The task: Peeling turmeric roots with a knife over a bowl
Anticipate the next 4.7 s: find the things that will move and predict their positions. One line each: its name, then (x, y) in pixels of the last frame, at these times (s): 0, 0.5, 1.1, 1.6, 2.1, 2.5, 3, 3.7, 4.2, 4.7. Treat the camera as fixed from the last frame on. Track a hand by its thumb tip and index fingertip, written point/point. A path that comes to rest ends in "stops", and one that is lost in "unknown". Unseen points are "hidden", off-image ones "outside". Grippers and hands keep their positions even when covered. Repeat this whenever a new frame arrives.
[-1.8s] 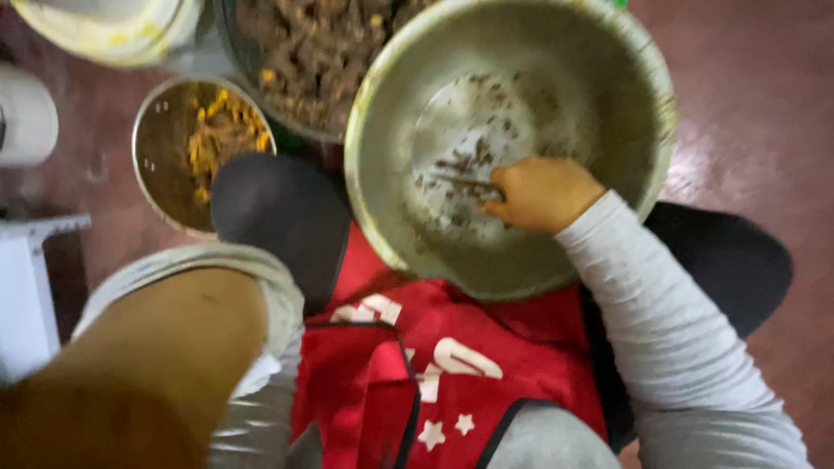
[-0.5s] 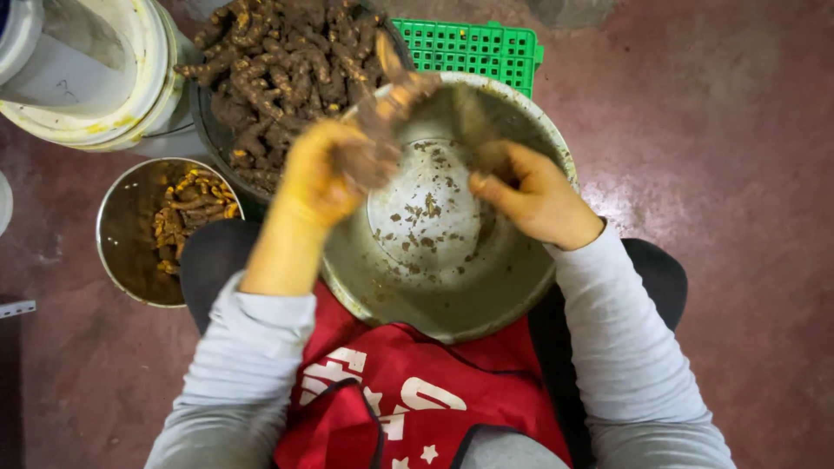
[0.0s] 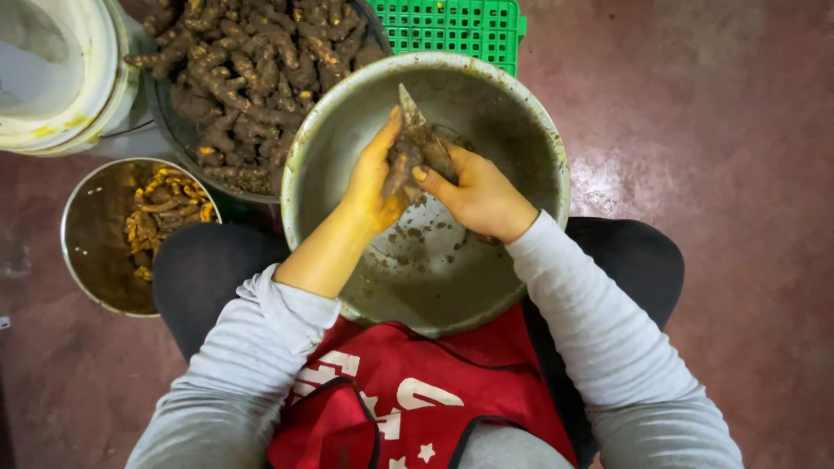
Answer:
small knife: (426, 134) (421, 159) (440, 166) (445, 155) (417, 198) (520, 166) (494, 167) (450, 153) (438, 145) (437, 137)
branched turmeric root: (405, 159) (410, 140) (408, 132) (410, 133) (426, 129) (445, 167) (471, 185) (431, 153) (416, 135) (408, 128)
left hand: (403, 113)/(423, 125) (354, 96)/(414, 98) (403, 175)/(417, 99) (387, 150)/(414, 88) (395, 90)/(427, 103) (424, 141)/(413, 105) (475, 212)/(463, 157) (410, 163)/(425, 145) (388, 113)/(423, 101) (378, 89)/(418, 103)
right hand: (405, 166)/(414, 157) (433, 190)/(446, 187) (441, 191)/(455, 187) (445, 181)/(461, 183) (426, 216)/(446, 212) (524, 194)/(537, 182) (502, 196)/(505, 154) (465, 214)/(464, 167) (450, 199)/(450, 150) (460, 194)/(454, 141)

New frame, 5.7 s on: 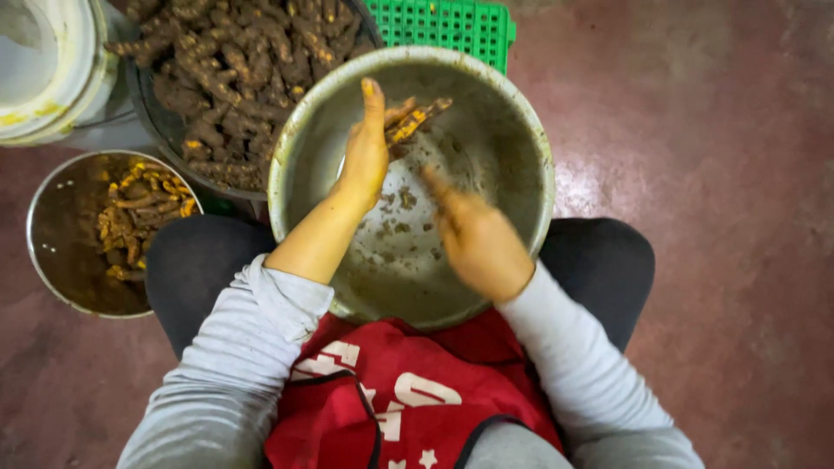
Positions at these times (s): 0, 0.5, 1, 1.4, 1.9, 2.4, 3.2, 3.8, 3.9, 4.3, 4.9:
small knife: (425, 169) (460, 144) (446, 174) (447, 153) (430, 161) (436, 155) (419, 174) (449, 152) (450, 149) (448, 145) (449, 157)
branched turmeric root: (409, 125) (425, 126) (430, 125) (416, 120) (408, 117) (412, 117) (408, 121) (414, 129) (415, 131) (417, 127) (403, 125)
left hand: (367, 88)/(420, 104) (417, 109)/(401, 69) (414, 117)/(406, 69) (345, 85)/(420, 93) (334, 81)/(411, 91) (337, 84)/(407, 89) (366, 80)/(422, 100) (418, 105)/(422, 132) (417, 101)/(420, 131) (403, 109)/(418, 119) (373, 74)/(416, 94)
right hand: (445, 216)/(435, 168) (467, 200)/(456, 144) (457, 211)/(448, 163) (457, 204)/(455, 157) (436, 215)/(426, 162) (443, 208)/(437, 156) (437, 215)/(427, 168) (470, 198)/(463, 148) (469, 199)/(462, 148) (469, 199)/(463, 148) (458, 200)/(455, 148)

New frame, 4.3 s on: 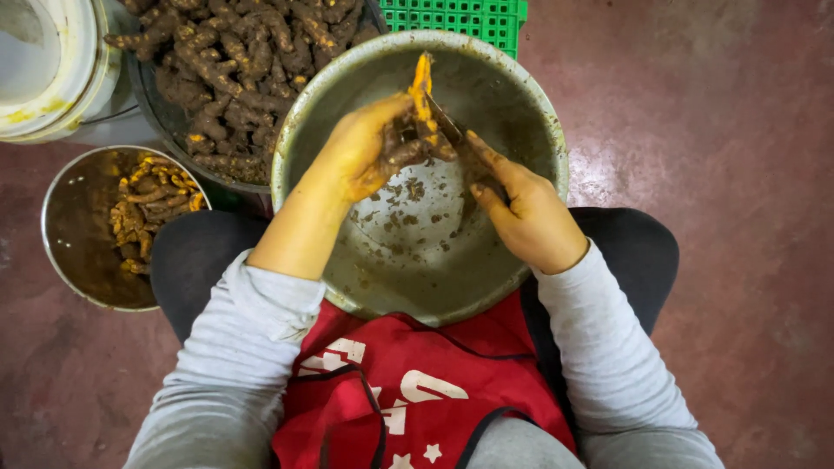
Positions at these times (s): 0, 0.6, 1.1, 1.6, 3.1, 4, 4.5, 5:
small knife: (453, 133) (454, 145) (450, 143) (421, 172) (445, 173) (426, 168) (421, 145) (428, 164)
branched turmeric root: (421, 115) (405, 113) (405, 121) (407, 116) (430, 127) (409, 103) (390, 97) (403, 124)
left hand: (406, 97)/(422, 106) (372, 60)/(419, 79) (339, 58)/(420, 99) (355, 58)/(418, 83) (419, 105)/(391, 35) (342, 67)/(403, 64) (325, 68)/(388, 66) (357, 90)/(415, 106)
right hand: (476, 189)/(469, 136) (465, 191)/(460, 136) (469, 200)/(450, 146) (450, 213)/(442, 172) (465, 216)/(447, 163) (449, 214)/(438, 161) (445, 213)/(436, 157) (444, 215)/(433, 165)

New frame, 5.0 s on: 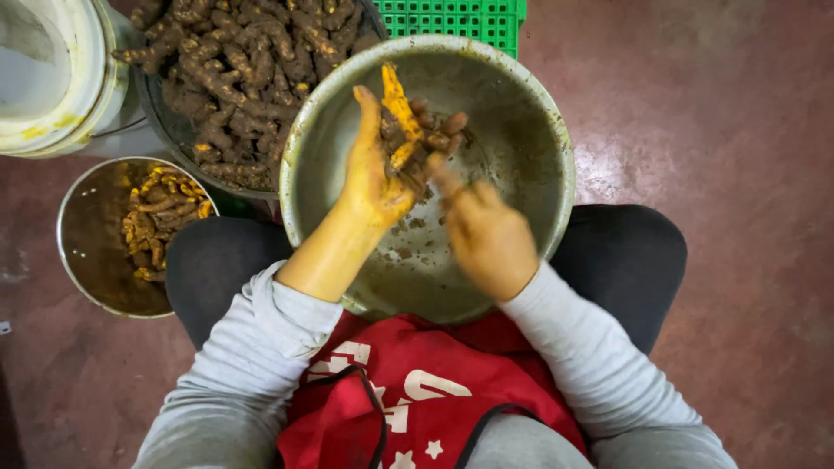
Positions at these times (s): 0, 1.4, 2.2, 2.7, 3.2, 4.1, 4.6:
small knife: (430, 163) (444, 155) (455, 138) (427, 135) (462, 141) (423, 169) (442, 149)
branched turmeric root: (404, 124) (411, 144) (401, 131) (408, 143) (419, 147) (405, 120) (408, 122)
left hand: (357, 91)/(416, 106) (405, 101)/(430, 114) (395, 89)/(438, 97) (393, 102)/(425, 108) (418, 103)/(442, 115) (335, 74)/(413, 87) (365, 107)/(380, 50)
right hand: (447, 214)/(436, 163) (465, 204)/(451, 187) (474, 196)/(467, 140) (456, 192)/(447, 138) (467, 180)/(460, 130) (444, 210)/(431, 158) (454, 201)/(442, 146)

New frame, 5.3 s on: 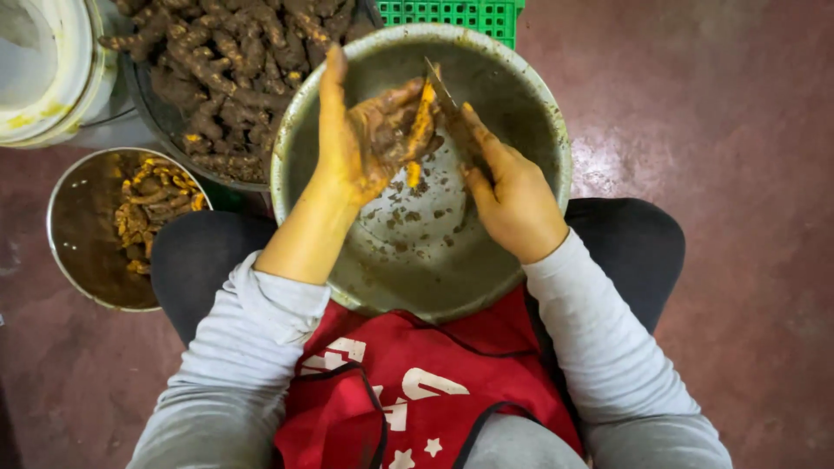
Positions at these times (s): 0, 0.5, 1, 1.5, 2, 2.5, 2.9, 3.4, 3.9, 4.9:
small knife: (452, 115) (429, 128) (422, 144) (448, 102) (433, 126) (379, 156) (431, 137) (427, 131) (387, 166) (425, 153)
branched turmeric root: (417, 128) (387, 112) (389, 104) (400, 110) (400, 116) (393, 115) (403, 106) (399, 108) (389, 119) (397, 130)
left hand: (334, 56)/(424, 91) (298, 52)/(396, 70) (307, 62)/(398, 60) (346, 68)/(413, 67) (342, 64)/(419, 70) (322, 60)/(414, 76) (391, 90)/(408, 57) (344, 64)/(417, 65) (318, 46)/(411, 71) (345, 47)/(443, 92)
right hand: (466, 172)/(462, 113) (443, 183)/(445, 130) (428, 194)/(434, 142) (459, 161)/(462, 104) (445, 189)/(434, 130) (423, 212)/(408, 159) (439, 186)/(440, 135) (443, 193)/(439, 149) (432, 210)/(410, 166) (470, 199)/(441, 159)

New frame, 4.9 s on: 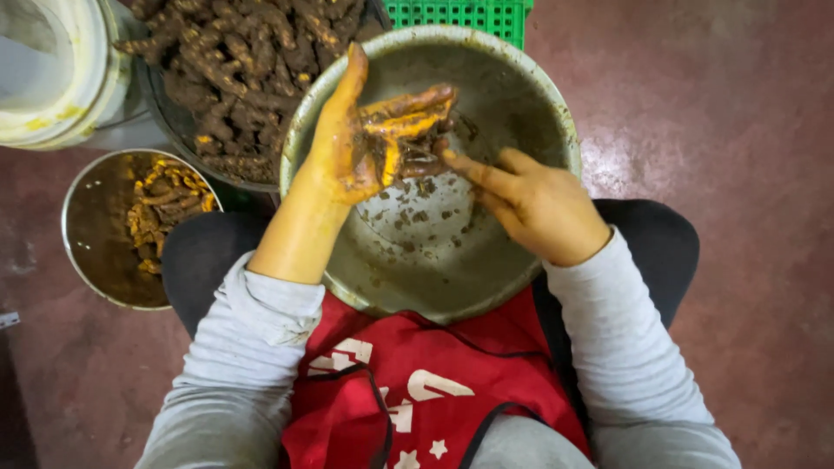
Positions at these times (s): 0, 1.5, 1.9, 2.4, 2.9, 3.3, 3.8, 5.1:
small knife: (433, 152) (455, 107) (437, 113) (442, 123) (457, 85) (475, 78) (424, 115) (489, 72)
branched turmeric root: (405, 130) (411, 115) (401, 119) (416, 130) (413, 147) (423, 156) (410, 160) (407, 143)
left hand: (354, 48)/(452, 91) (380, 117)/(429, 72) (383, 90)/(403, 92) (416, 122)/(420, 108) (413, 149)/(416, 128) (421, 162)/(421, 139) (421, 169)/(408, 127) (398, 123)/(411, 130)
right hand: (478, 199)/(449, 159) (473, 167)/(467, 113) (470, 171)/(458, 120) (469, 161)/(465, 121) (485, 144)/(477, 88) (487, 129)/(484, 70) (460, 157)/(455, 115) (490, 113)/(503, 124)

